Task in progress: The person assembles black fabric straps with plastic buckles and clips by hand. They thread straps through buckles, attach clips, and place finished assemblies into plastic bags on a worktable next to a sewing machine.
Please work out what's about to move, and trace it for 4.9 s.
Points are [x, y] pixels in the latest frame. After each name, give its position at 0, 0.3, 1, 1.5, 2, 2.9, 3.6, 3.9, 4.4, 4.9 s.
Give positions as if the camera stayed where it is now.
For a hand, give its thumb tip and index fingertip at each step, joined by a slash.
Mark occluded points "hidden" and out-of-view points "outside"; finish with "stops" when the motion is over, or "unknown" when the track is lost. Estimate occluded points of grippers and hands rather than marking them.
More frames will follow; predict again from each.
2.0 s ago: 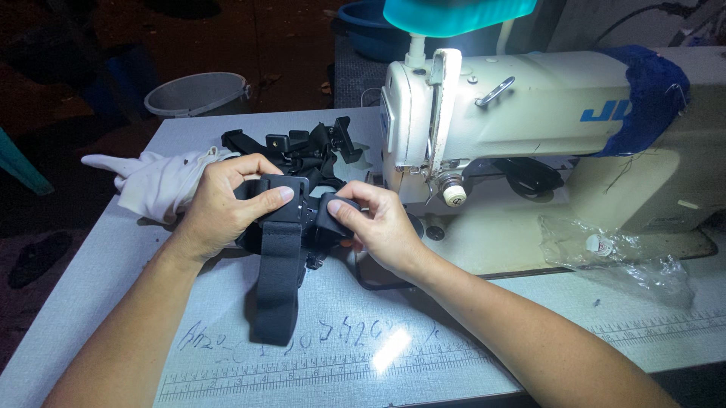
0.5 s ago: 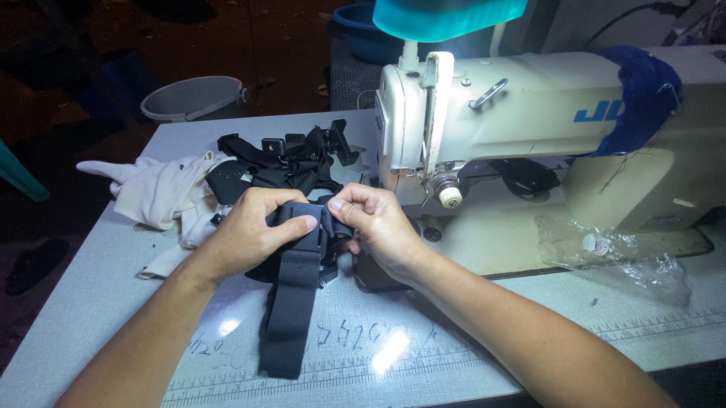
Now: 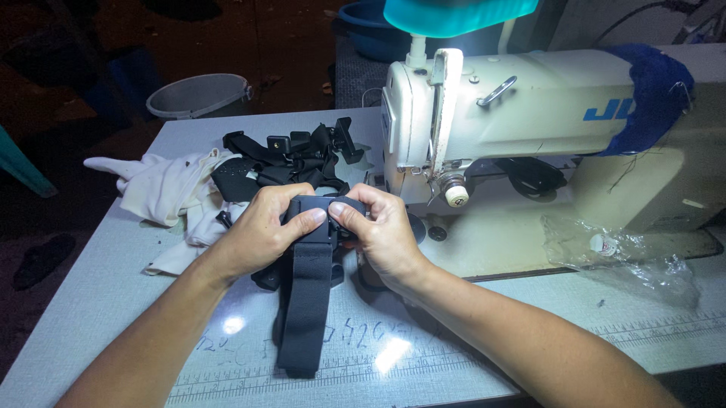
black elastic strap harness with buckles: [310, 247] [315, 248] [308, 251] [302, 252] [306, 252] [282, 247] [271, 191] [239, 246] [230, 294] [262, 283]
left hand: [325, 216]/[313, 227] [324, 216]/[327, 223] [329, 206]/[316, 224] [313, 196]/[315, 214] [327, 208]/[320, 221] [277, 213]/[261, 224] [204, 143]/[220, 125] [168, 141]/[164, 144] [315, 264]/[316, 218] [315, 252]/[295, 225]
right hand: [332, 205]/[336, 216] [331, 191]/[335, 208] [329, 188]/[331, 208] [333, 204]/[327, 207] [327, 206]/[337, 213] [328, 219]/[333, 217] [313, 282]/[301, 257] [304, 318]/[275, 296] [272, 371]/[263, 326] [350, 284]/[345, 258]

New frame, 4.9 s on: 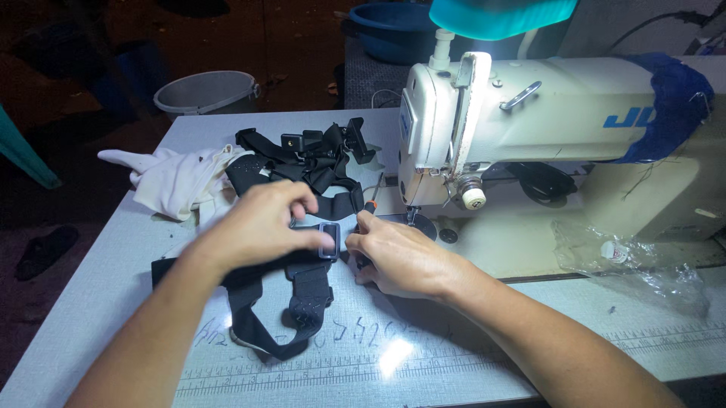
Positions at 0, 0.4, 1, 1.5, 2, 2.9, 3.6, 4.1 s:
black elastic strap harness with buckles: [278, 278] [272, 294] stops
black plastic phone clamp: hidden hidden [295, 188] [336, 230] [338, 237] [325, 243] [330, 250] [333, 250]
small clear plastic bag: hidden hidden [297, 186] [334, 233] [338, 240] [323, 246] [329, 249] [331, 250]
small black mount adapter: [360, 260] [355, 244] [358, 252] [360, 259] stops
left hand: [326, 248]/[306, 221] [312, 227]/[309, 212] [290, 202]/[294, 178] [336, 220]/[344, 193] [334, 216]/[333, 202] [332, 201]/[331, 202] [337, 224]/[339, 216] [339, 212]/[343, 209]
right hand: [360, 281]/[355, 255] [357, 245]/[363, 231] [341, 241]/[347, 226] [350, 212]/[357, 201] [352, 216]/[359, 206] [342, 231]/[341, 207] [350, 219]/[356, 214] [348, 217]/[353, 220]

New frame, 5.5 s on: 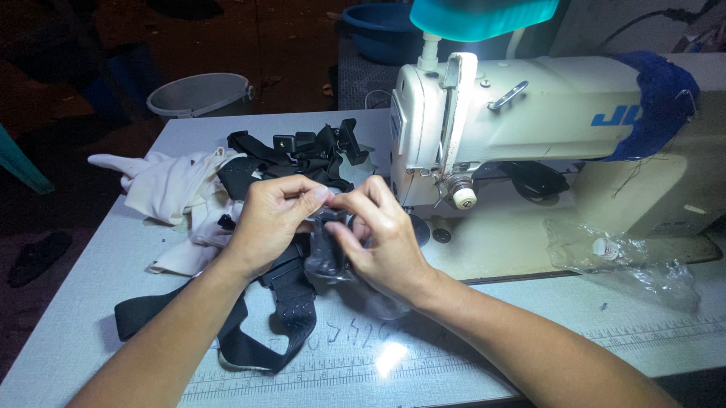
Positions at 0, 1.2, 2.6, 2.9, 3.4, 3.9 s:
black plastic phone clamp: [326, 244] [330, 220] [320, 204] [323, 205] [321, 205] [327, 198]
small clear plastic bag: [327, 252] [172, 238] stops
small black mount adapter: [354, 259] [354, 259] [340, 203] [340, 204] [339, 205] [342, 216]
left hand: [321, 192]/[331, 194] [343, 246]/[338, 200] [318, 201]/[330, 175] [322, 202]/[333, 182] [322, 204]/[333, 180] [332, 225]/[338, 173]
right hand: [333, 226]/[332, 200] [347, 209]/[362, 211] [351, 212]/[354, 205] [349, 216]/[345, 193] [343, 216]/[340, 197] [345, 214]/[348, 217]

